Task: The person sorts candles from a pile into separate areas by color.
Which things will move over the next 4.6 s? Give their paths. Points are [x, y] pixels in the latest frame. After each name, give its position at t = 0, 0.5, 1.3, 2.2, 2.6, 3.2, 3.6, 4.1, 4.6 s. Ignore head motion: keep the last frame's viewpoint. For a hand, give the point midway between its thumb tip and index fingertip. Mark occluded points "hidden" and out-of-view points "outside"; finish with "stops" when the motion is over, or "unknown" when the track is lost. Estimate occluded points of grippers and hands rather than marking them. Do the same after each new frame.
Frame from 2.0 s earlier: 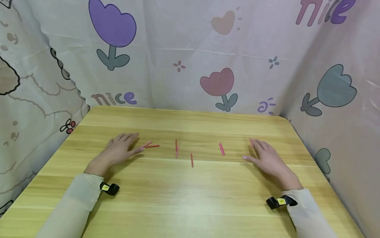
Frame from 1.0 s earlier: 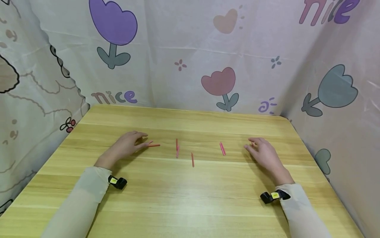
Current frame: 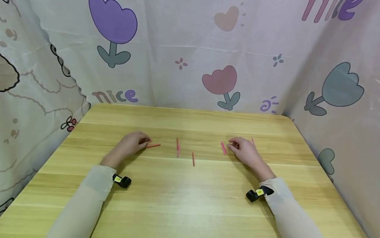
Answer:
pink candle: [148, 142] [148, 142] [146, 143] [147, 142] [152, 145] [162, 157] [166, 168] [172, 181] [174, 183]
red candle: [224, 147] [225, 147] [231, 147] stops
left hand: [144, 143] [142, 144] [140, 145] [143, 145] [150, 149] [162, 161] [164, 172] [170, 184] [171, 186]
right hand: [225, 144] [223, 147] [230, 151] stops

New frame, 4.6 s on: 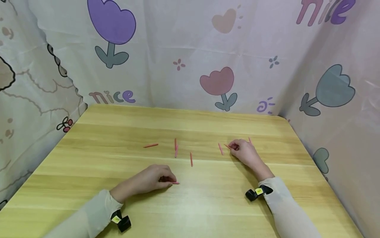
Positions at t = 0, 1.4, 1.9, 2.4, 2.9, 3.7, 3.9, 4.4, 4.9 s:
red candle: [229, 147] [228, 151] [223, 156] [215, 166] [207, 177] [205, 183] [206, 183] [207, 186] [206, 187]
left hand: [170, 186] [170, 186] [170, 186] [170, 186] [170, 186] [172, 184] [172, 181] [180, 166] [185, 159]
right hand: [228, 149] [225, 153] [219, 159] [212, 169] [205, 180] [204, 186] [205, 186] [207, 188] [207, 189]

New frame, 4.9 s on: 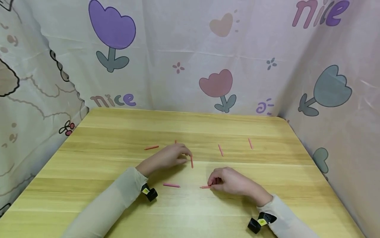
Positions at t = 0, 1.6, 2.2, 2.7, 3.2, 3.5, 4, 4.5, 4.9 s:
red candle: [192, 161] [194, 165] [195, 168] [202, 173] [206, 176] [207, 178] [208, 181] [209, 183] [209, 185]
left hand: [185, 160] [188, 167] [188, 171] [196, 176] [199, 180] [201, 183] [203, 184] [204, 186] [204, 190]

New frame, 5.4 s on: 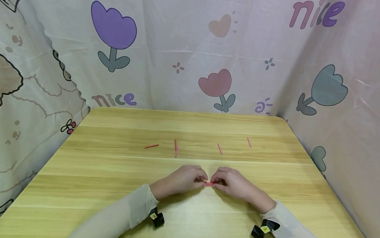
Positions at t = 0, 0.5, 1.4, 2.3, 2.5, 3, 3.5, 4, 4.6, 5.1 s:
left hand: [202, 185] [197, 173] [181, 153] [173, 147] [172, 147] [172, 149] [170, 149] [165, 148] [162, 149] [163, 150]

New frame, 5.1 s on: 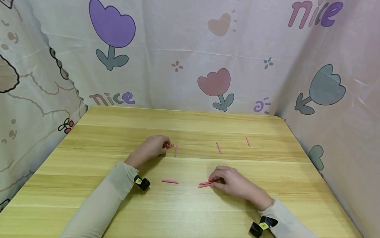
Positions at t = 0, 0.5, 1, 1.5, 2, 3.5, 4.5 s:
red candle: [169, 146] [176, 147] [184, 150] [190, 155] [198, 162] [207, 178] [209, 181]
left hand: [162, 149] [172, 150] [179, 154] [185, 159] [192, 166] [200, 182] [204, 187]
right hand: [207, 185] [213, 171] [225, 156] [237, 144] [242, 139] [245, 140] [245, 141]

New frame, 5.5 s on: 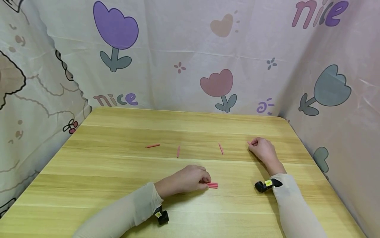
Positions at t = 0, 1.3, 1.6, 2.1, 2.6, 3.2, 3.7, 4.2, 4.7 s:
pink candle: [251, 145] [251, 144] [250, 144] [244, 144] [236, 144] [223, 146] [208, 154] [193, 159] [181, 163]
left hand: [205, 188] [205, 184] [202, 180] [191, 170] [182, 164] [171, 157] [162, 151] [155, 147] [153, 146]
right hand: [250, 147] [249, 146] [247, 144] [240, 145] [231, 145] [217, 149] [202, 156] [186, 162] [175, 166]

